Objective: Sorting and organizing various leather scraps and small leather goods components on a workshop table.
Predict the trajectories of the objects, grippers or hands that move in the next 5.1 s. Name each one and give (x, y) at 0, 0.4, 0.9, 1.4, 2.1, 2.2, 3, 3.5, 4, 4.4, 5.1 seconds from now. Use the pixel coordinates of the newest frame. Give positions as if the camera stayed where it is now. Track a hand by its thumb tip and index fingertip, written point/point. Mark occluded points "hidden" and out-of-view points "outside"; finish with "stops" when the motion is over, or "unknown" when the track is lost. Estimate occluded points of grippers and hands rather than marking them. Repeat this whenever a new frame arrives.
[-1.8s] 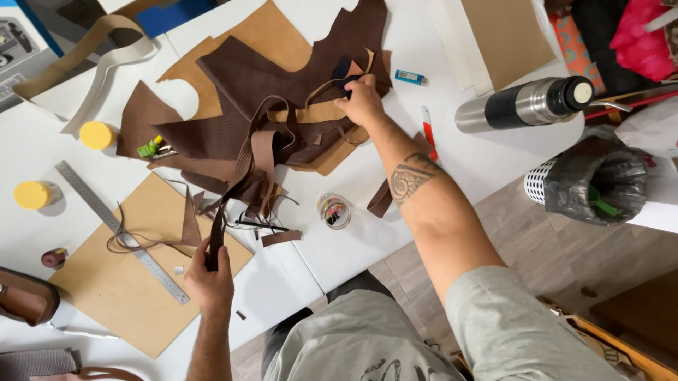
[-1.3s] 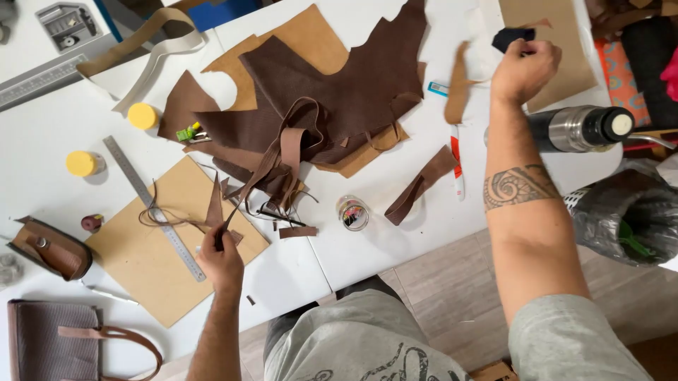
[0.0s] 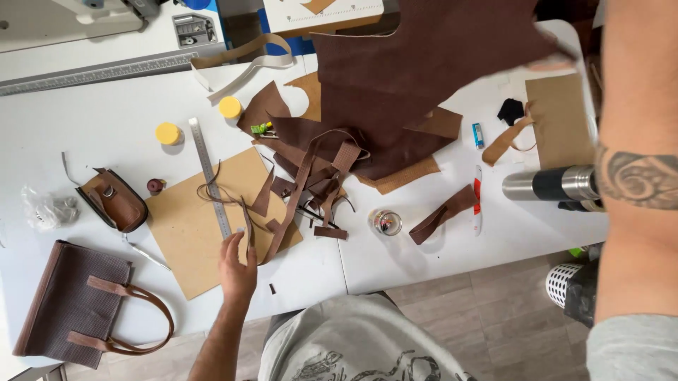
large dark brown leather sheet: hidden hidden hidden (182, 150) (238, 209) (238, 209) (248, 212) (244, 203) (239, 209) (231, 224) (235, 257)
left hand: (250, 249)/(241, 234) (261, 245)/(256, 224) (247, 249)/(228, 220) (66, 322)/outside (226, 267)/(228, 245) (236, 289)/(232, 265) (239, 276)/(248, 255) (239, 261)/(241, 244) (242, 252)/(253, 221) (236, 273)/(255, 229) (209, 297)/(218, 224)

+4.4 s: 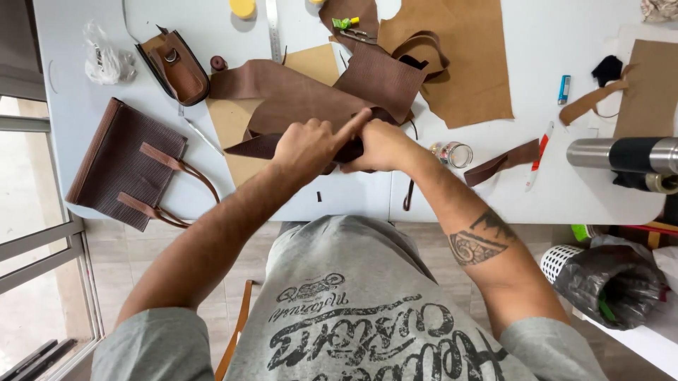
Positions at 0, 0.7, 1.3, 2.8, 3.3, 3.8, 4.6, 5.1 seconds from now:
large dark brown leather sheet: (318, 108) (316, 146) (331, 150) (404, 30) (368, 84) (412, 88) (652, 27) (601, 31)
left hand: (324, 156)/(364, 110) (310, 167)/(333, 93) (311, 164)/(332, 106) (293, 76)/(302, 41) (311, 101)/(326, 79) (344, 144)/(341, 90) (387, 187)/(388, 154) (343, 233)/(334, 209)
right hand: (342, 172)/(356, 149) (332, 173)/(328, 135) (355, 169)/(342, 129) (345, 87)/(347, 76) (371, 76)/(383, 72) (401, 76)/(406, 69) outside (569, 59)/(578, 29)

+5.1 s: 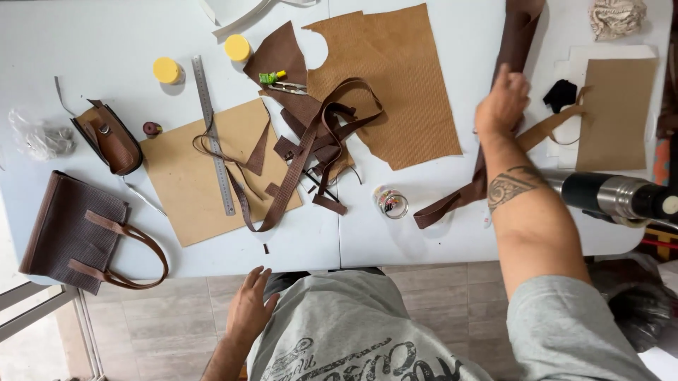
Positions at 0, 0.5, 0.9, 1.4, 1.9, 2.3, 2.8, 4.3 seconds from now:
large dark brown leather sheet: (509, 79) (473, 119) stops
tan leather sheet: (387, 85) (381, 82) (294, 118) (185, 201) (217, 199) (218, 203) (203, 225) (280, 191)
left hand: (276, 295)/(268, 270) (270, 282)/(263, 259) (254, 236)/(247, 211) (219, 258)/(223, 255) (247, 251)/(249, 236) (237, 255)/(228, 214) (212, 251)/(218, 235) (248, 263)/(232, 209)
right hand: (502, 95)/(505, 65) (430, 109)/(434, 96) (337, 111)/(333, 116) (266, 206)/(268, 195) (256, 241)/(238, 234) (251, 251)/(233, 218) (233, 258)/(224, 231) (276, 201)/(291, 182)

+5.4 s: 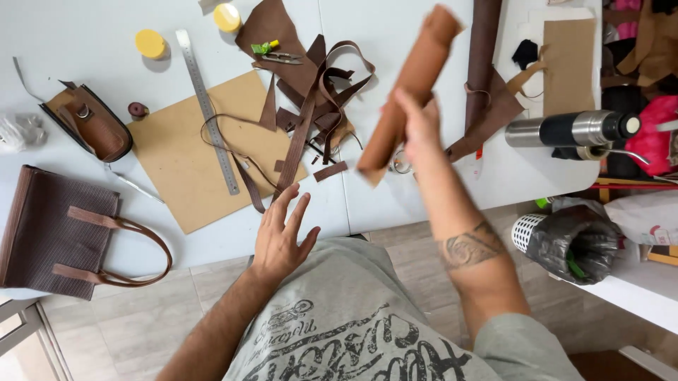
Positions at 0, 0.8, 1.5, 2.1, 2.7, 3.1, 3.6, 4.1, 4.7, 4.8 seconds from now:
long brown leather strap: (308, 111) (308, 111) (308, 111) (308, 111) (280, 134) (238, 138) (225, 148) (92, 343) (227, 269) (247, 243)
tan leather sheet: (410, 95) (422, 77) stops
notched brown leather scrap with thin tail: (328, 116) (321, 119) (244, 185) (174, 169) (119, 147) stops
left hand: (316, 224)/(308, 193) (273, 246)/(266, 220) (238, 189)/(225, 160) (163, 156)/(157, 138) (247, 220)/(238, 204) (260, 206)/(238, 176) (261, 211)/(236, 184) (217, 184)/(171, 155) (263, 212)/(268, 209) (227, 200)/(239, 202)
right hand: (382, 84)/(414, 83) (312, 133)/(320, 116) (260, 231)/(249, 213) (270, 247)/(261, 244) (284, 149)/(296, 136) (257, 174)/(262, 146) (239, 164)/(243, 144) (271, 259)/(239, 217) (351, 291)/(322, 299) (424, 255)/(392, 252)

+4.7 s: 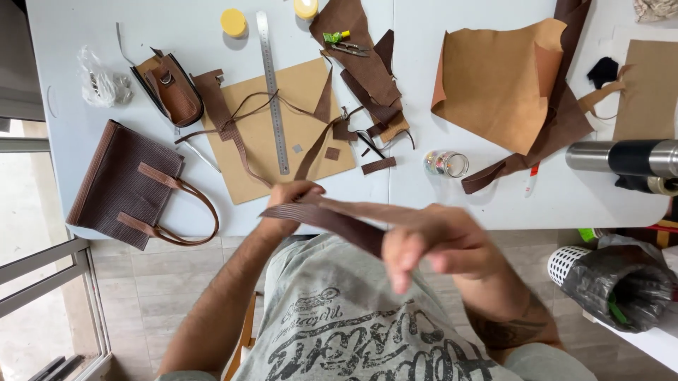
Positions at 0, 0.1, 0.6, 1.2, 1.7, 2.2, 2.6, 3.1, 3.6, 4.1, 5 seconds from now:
long brown leather strap: (355, 217) (391, 191) (404, 118) (316, 147) (288, 184) (269, 166) (276, 173) (272, 170) (271, 169) (273, 164) (279, 155)
left hand: (321, 192)/(326, 191) (290, 176)/(299, 180) (264, 180)/(271, 148) (262, 155)/(240, 123) (322, 189)/(321, 185) (362, 192)/(369, 189) (370, 205)/(374, 205) (356, 192)/(363, 207) (353, 196)/(364, 177) (350, 186)/(360, 187) (363, 188)/(370, 197)
right hand: (433, 269)/(402, 272) (519, 244)/(488, 236) (553, 137)/(555, 115) (385, 177)/(379, 146) (406, 187)/(398, 181) (366, 179)/(368, 183) (361, 195)/(354, 188) (357, 190)/(356, 193) (356, 192)/(349, 180) (352, 194)/(349, 191) (366, 185)/(362, 188)

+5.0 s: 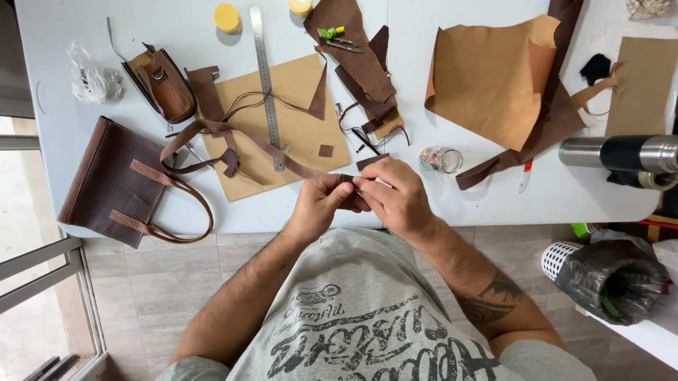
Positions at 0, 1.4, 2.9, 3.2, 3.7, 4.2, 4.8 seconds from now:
long brown leather strap: (270, 149) (276, 161) (275, 151) (272, 159) (348, 202) (350, 196) (346, 195)
left hand: (355, 182)/(362, 192) (366, 206)/(360, 218) (361, 202)/(358, 172) (365, 194)/(365, 172) (355, 220)/(350, 162) (351, 198)/(347, 155) (351, 202)/(353, 133)
right hand: (358, 179)/(354, 182) (355, 199)/(356, 191) (357, 195)/(364, 171) (343, 201)/(352, 175) (359, 205)/(357, 189) (347, 203)/(344, 180) (337, 213)/(341, 175)

